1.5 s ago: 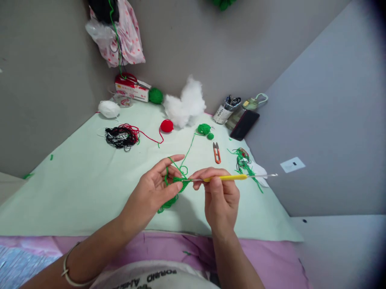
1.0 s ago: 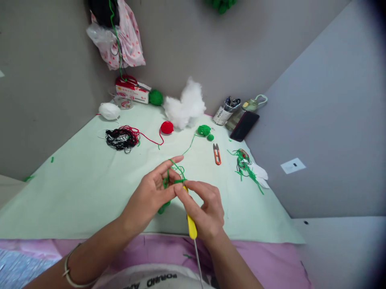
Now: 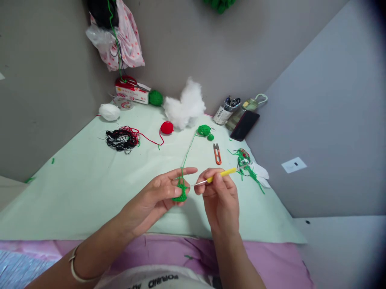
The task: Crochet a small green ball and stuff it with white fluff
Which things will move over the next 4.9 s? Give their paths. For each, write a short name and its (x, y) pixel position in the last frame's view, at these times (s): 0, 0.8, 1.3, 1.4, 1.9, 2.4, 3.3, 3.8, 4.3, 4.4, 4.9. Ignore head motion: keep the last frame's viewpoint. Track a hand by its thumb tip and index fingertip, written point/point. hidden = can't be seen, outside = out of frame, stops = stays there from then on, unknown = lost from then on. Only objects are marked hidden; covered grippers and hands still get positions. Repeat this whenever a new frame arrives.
yellow-handled crochet hook: (221, 174) (226, 178) (194, 220) (218, 212) (199, 215) (220, 180) (230, 184) (226, 181) (230, 188) (231, 193) (224, 190)
small green crochet piece: (180, 193) (183, 189) (183, 185) (185, 190) (181, 190) (187, 189) (183, 190) (182, 189) (182, 190) (185, 191) (188, 192)
left hand: (187, 187)/(196, 169) (188, 185)/(189, 166) (190, 186)/(186, 162) (187, 181)/(189, 165) (189, 178)/(192, 165) (189, 184)/(192, 168) (187, 183)/(190, 167) (185, 184)/(189, 168) (187, 185)/(190, 174) (187, 186)/(190, 175) (191, 187)/(190, 165)
right hand: (214, 172)/(205, 179) (217, 176)/(203, 181) (188, 197)/(177, 191) (199, 194)/(189, 187) (193, 192)/(183, 185) (209, 177)/(199, 178) (216, 181)/(205, 183) (216, 177)/(205, 180) (217, 183)/(206, 183) (214, 187)/(202, 185) (210, 185)/(198, 184)

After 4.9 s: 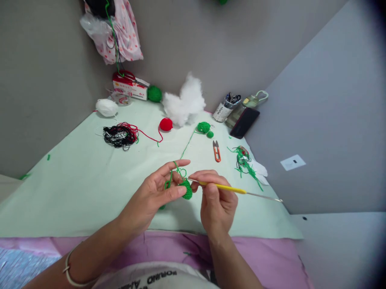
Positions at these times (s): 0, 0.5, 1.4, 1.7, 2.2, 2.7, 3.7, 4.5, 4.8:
yellow-handled crochet hook: (223, 187) (219, 171) (217, 182) (224, 176) (218, 178) (221, 174) (218, 202) (224, 186) (227, 190)
small green crochet piece: (186, 189) (183, 187) (181, 188) (177, 191) (188, 188) (180, 188) (179, 185) (176, 183) (176, 183)
left hand: (190, 185)/(189, 162) (187, 182)/(184, 159) (189, 178)/(188, 159) (185, 187)/(193, 166) (189, 186)/(193, 170) (184, 187)/(186, 167) (183, 174)/(190, 167) (183, 181)/(185, 163) (184, 180)/(185, 163)
right hand: (209, 182)/(197, 181) (212, 169)/(200, 176) (203, 179)/(194, 180) (214, 173)/(204, 178) (205, 175)/(197, 177) (212, 174)/(200, 178) (199, 188)/(192, 182) (208, 180)/(196, 179) (209, 184)/(199, 181)

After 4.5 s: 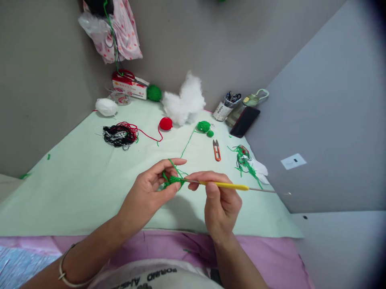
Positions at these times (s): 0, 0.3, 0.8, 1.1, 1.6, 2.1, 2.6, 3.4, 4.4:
yellow-handled crochet hook: (224, 185) (227, 189) (216, 206) (191, 216) (220, 182) (212, 181) (223, 176) (214, 191) (220, 171)
small green crochet piece: (176, 182) (176, 182) (174, 180) (177, 180) (183, 187) (182, 188) stops
right hand: (208, 179)/(196, 178) (209, 183)/(199, 180) (195, 195)/(182, 188) (183, 189)/(173, 186) (205, 179)/(196, 178) (200, 177)/(191, 176) (211, 174)/(198, 178) (191, 182)/(181, 175) (209, 170)/(197, 176)

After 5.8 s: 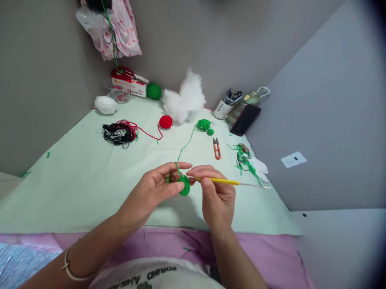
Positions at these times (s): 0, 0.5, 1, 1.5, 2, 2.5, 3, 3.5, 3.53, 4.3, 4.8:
yellow-handled crochet hook: (220, 181) (218, 168) (216, 172) (220, 169) (227, 183) (215, 170) (214, 179) (218, 180) (217, 180) (210, 174) (223, 180)
small green crochet piece: (184, 185) (177, 187) (186, 188) (181, 185) (180, 184) (182, 185) (188, 189) (187, 189) (187, 189) (173, 187) (174, 183)
left hand: (187, 182)/(190, 166) (183, 183)/(193, 168) (189, 187)/(192, 169) (186, 186)/(190, 168) (186, 182)/(190, 168) (187, 185)/(191, 166) (193, 184)/(192, 161) (193, 188)/(190, 158) (193, 188)/(190, 158) (178, 181)/(180, 156) (178, 181)/(180, 160)
right hand: (205, 176)/(196, 177) (211, 166)/(201, 173) (207, 169)/(198, 174) (213, 167)/(200, 175) (210, 178)/(199, 180) (209, 167)/(201, 173) (198, 178)/(193, 177) (202, 179)/(198, 179) (203, 178)/(199, 178) (196, 171)/(189, 174) (206, 177)/(194, 178)

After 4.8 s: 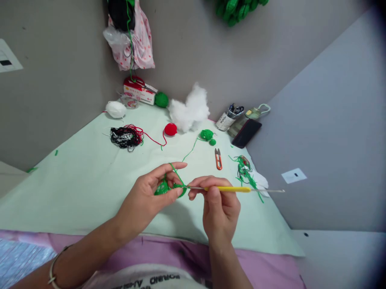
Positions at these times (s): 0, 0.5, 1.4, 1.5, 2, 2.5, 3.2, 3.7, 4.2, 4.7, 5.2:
yellow-handled crochet hook: (228, 189) (222, 222) (210, 225) (210, 223) (230, 199) (224, 207) (221, 208) (227, 205) (222, 196) (218, 201) (225, 193)
small green crochet piece: (180, 189) (180, 188) (178, 187) (180, 191) (181, 197) (174, 187) (175, 192) (178, 193) (185, 198) (184, 199) (182, 196)
left hand: (184, 187)/(187, 167) (183, 187)/(186, 172) (178, 185)/(184, 169) (184, 188)/(185, 168) (188, 187)/(191, 166) (176, 187)/(185, 173) (177, 189)/(191, 181) (178, 192)/(188, 185) (188, 194)/(191, 177) (188, 193)/(192, 177) (185, 190)/(190, 177)
right hand: (211, 185)/(201, 186) (198, 202)/(186, 198) (192, 202)/(181, 196) (188, 201)/(181, 192) (214, 191)/(204, 191) (208, 199)/(199, 195) (200, 200)/(192, 197) (207, 199)/(198, 197) (207, 191)/(197, 193) (198, 192)/(191, 191) (211, 188)/(201, 190)

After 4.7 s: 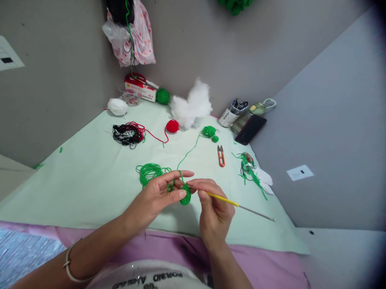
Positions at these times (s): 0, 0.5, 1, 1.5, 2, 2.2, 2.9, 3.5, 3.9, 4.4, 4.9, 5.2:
yellow-handled crochet hook: (220, 197) (227, 189) (219, 195) (227, 185) (233, 209) (202, 230) (225, 192) (227, 192) (239, 188) (381, 228) (238, 200) (231, 198)
small green crochet piece: (185, 195) (183, 192) (189, 199) (186, 194) (184, 189) (187, 192) (188, 192) (189, 194) (215, 211) outside (227, 255) (215, 236)
loose pile of green yarn: (150, 174) (150, 174) (150, 174) (150, 174) (150, 174) (150, 174) (150, 174) (150, 174) (150, 174) (142, 153) (127, 140) (127, 140)
left hand: (189, 189)/(194, 173) (186, 186)/(191, 173) (191, 193)/(190, 162) (190, 188)/(191, 167) (185, 189)/(192, 171) (191, 192)/(189, 163) (196, 190)/(196, 169) (195, 189)/(197, 168) (186, 195)/(197, 186) (135, 128)/(148, 122) (215, 201)/(201, 214) (79, 116)/(168, 160)
right hand: (200, 188)/(192, 187) (213, 184)/(203, 186) (200, 190)/(194, 190) (219, 181)/(208, 187) (207, 198)/(196, 198) (192, 201)/(182, 196) (207, 186)/(198, 187) (212, 187)/(202, 187) (234, 189)/(223, 197) (310, 200)/(301, 196) (228, 217)/(217, 233) (224, 211)/(214, 223)

